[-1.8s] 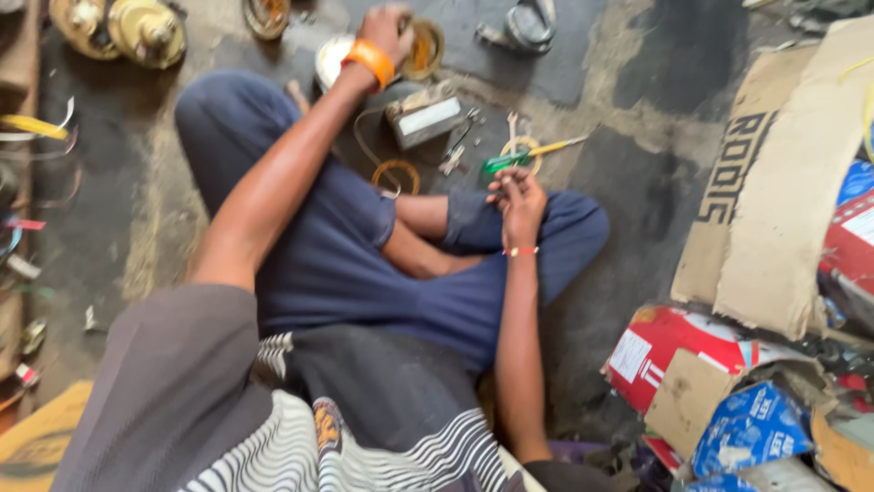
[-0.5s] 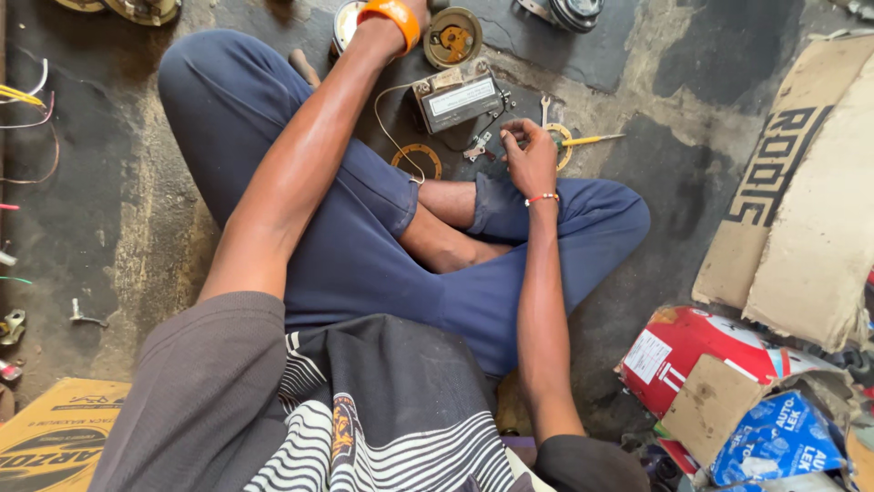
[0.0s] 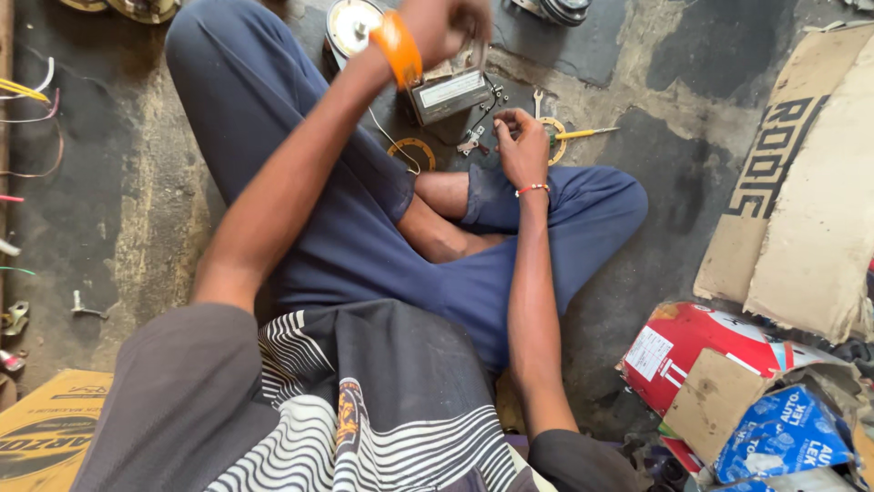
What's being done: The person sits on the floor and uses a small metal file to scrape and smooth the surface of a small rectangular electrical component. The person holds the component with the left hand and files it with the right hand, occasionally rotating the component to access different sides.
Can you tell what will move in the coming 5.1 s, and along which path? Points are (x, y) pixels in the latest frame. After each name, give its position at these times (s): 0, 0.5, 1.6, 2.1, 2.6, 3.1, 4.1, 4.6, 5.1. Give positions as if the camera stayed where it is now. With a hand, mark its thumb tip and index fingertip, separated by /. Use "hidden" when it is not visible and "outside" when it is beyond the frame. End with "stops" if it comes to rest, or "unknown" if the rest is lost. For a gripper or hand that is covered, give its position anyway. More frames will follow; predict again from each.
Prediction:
flat brown abrasive strip: (472, 55) (459, 84) (445, 84) (453, 88) (445, 96) stops
small metal contact piece: hidden hidden hidden (469, 138) (467, 140) (487, 127) (444, 100) stops
left hand: (456, 40)/(468, 41) (454, 94)/(470, 69) (428, 86)/(449, 77) (433, 89)/(447, 66) (422, 99)/(448, 66) (429, 93)/(445, 59) (436, 109)/(459, 81) stops
right hand: (498, 122)/(496, 122) (507, 134)/(513, 121) (523, 133)/(514, 121) (467, 149)/(475, 139) (461, 145)/(472, 130) (484, 126)/(485, 130) (446, 98)/(451, 106) (453, 93)/(460, 101) (449, 95)/(451, 100)

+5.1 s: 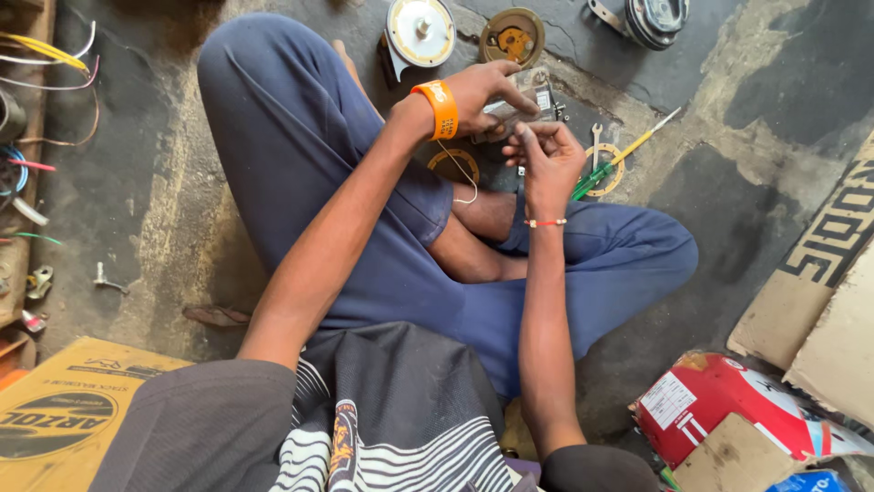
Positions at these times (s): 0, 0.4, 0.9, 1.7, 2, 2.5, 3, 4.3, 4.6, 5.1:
small metal contact piece: (520, 127) (517, 125) (521, 121) (518, 128) (525, 119) (513, 128) (523, 122) (519, 123) (503, 133) (519, 126)

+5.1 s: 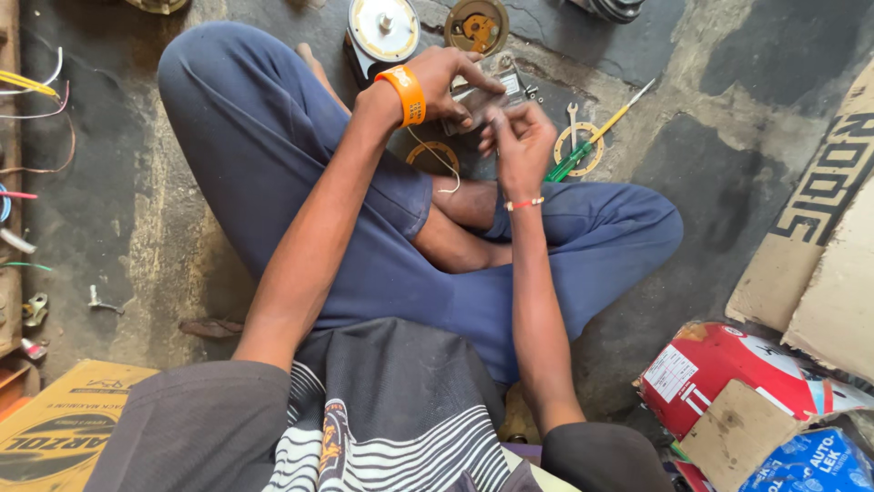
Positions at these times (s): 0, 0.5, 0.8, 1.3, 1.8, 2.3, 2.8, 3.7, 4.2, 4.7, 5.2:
right hand: (486, 114)/(493, 123) (492, 109)/(498, 120) (489, 112)/(495, 122) (487, 110)/(495, 122) (485, 112)/(492, 123) (498, 106)/(504, 118) (493, 115)/(498, 113) (481, 117)/(478, 144) (488, 114)/(484, 144) (489, 115)/(487, 145) (496, 114)/(491, 144)

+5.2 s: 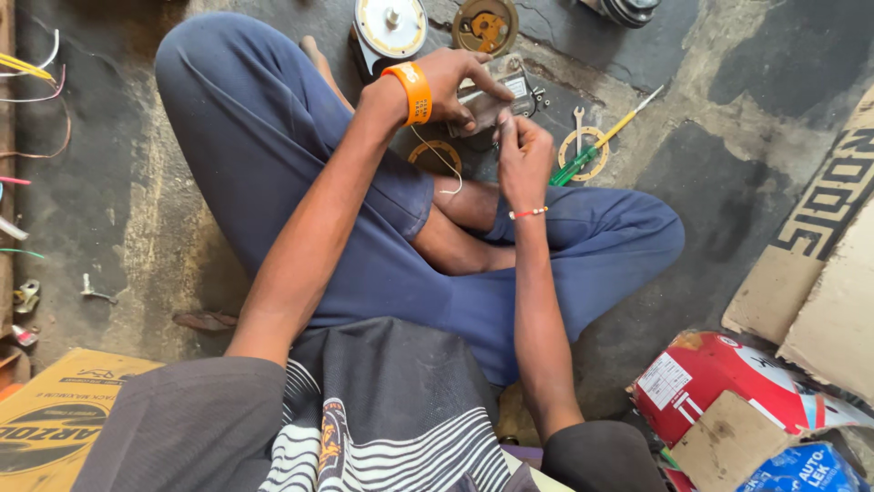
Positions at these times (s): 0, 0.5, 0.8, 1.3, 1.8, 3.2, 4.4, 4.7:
small metal contact piece: (503, 113) (486, 118) (491, 118) (496, 107) (493, 117) (481, 121) (498, 105) (498, 110)
right hand: (502, 110)/(496, 141) (494, 114)/(492, 144) (491, 114)/(488, 141) (493, 114)/(490, 145) (496, 111)/(494, 143) (490, 117)/(487, 147) (506, 115)/(510, 115) (504, 117)/(499, 125)

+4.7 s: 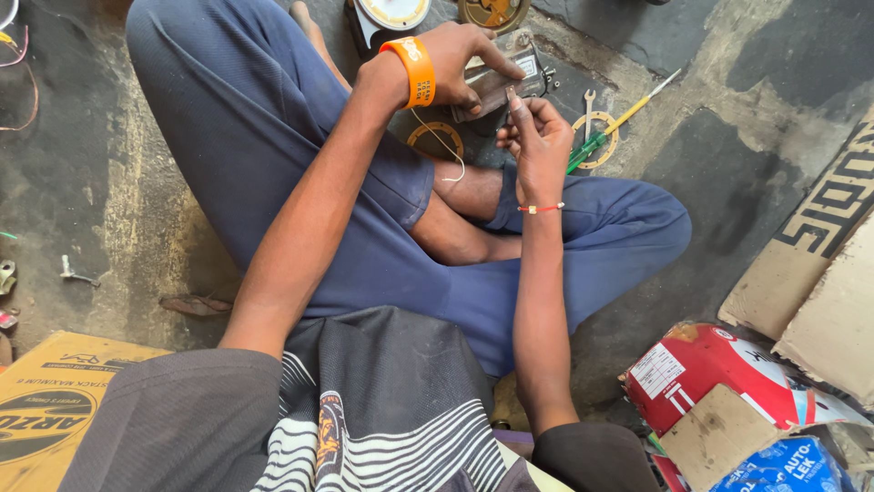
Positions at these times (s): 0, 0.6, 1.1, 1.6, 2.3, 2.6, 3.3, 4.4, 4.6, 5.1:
small metal contact piece: (511, 93) (487, 110) (497, 102) (499, 105) (501, 103) (494, 105) (514, 115) (502, 100) (497, 104) (487, 113)
right hand: (517, 101)/(512, 109) (497, 107)/(486, 127) (495, 102)/(488, 127) (498, 103)/(492, 131) (501, 101)/(493, 123) (499, 103)/(494, 127) (538, 104)/(520, 106) (504, 108)/(494, 121) (501, 108)/(491, 120) (495, 103)/(485, 124)

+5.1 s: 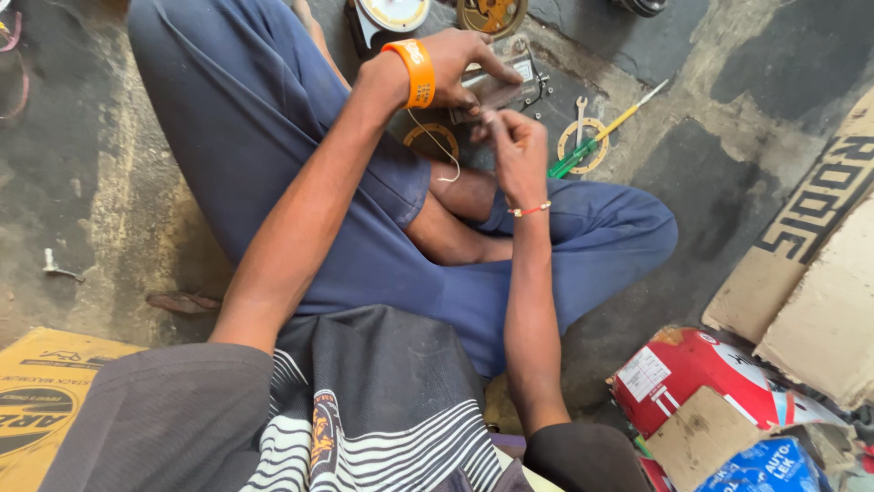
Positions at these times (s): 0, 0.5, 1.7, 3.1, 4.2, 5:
small metal contact piece: (486, 115) (507, 99) (505, 100) (495, 102) (491, 105) (482, 108)
right hand: (494, 105)/(484, 126) (501, 104)/(495, 131) (512, 95)/(502, 123) (492, 102)/(481, 123) (505, 101)/(493, 118) (489, 107)/(480, 129)

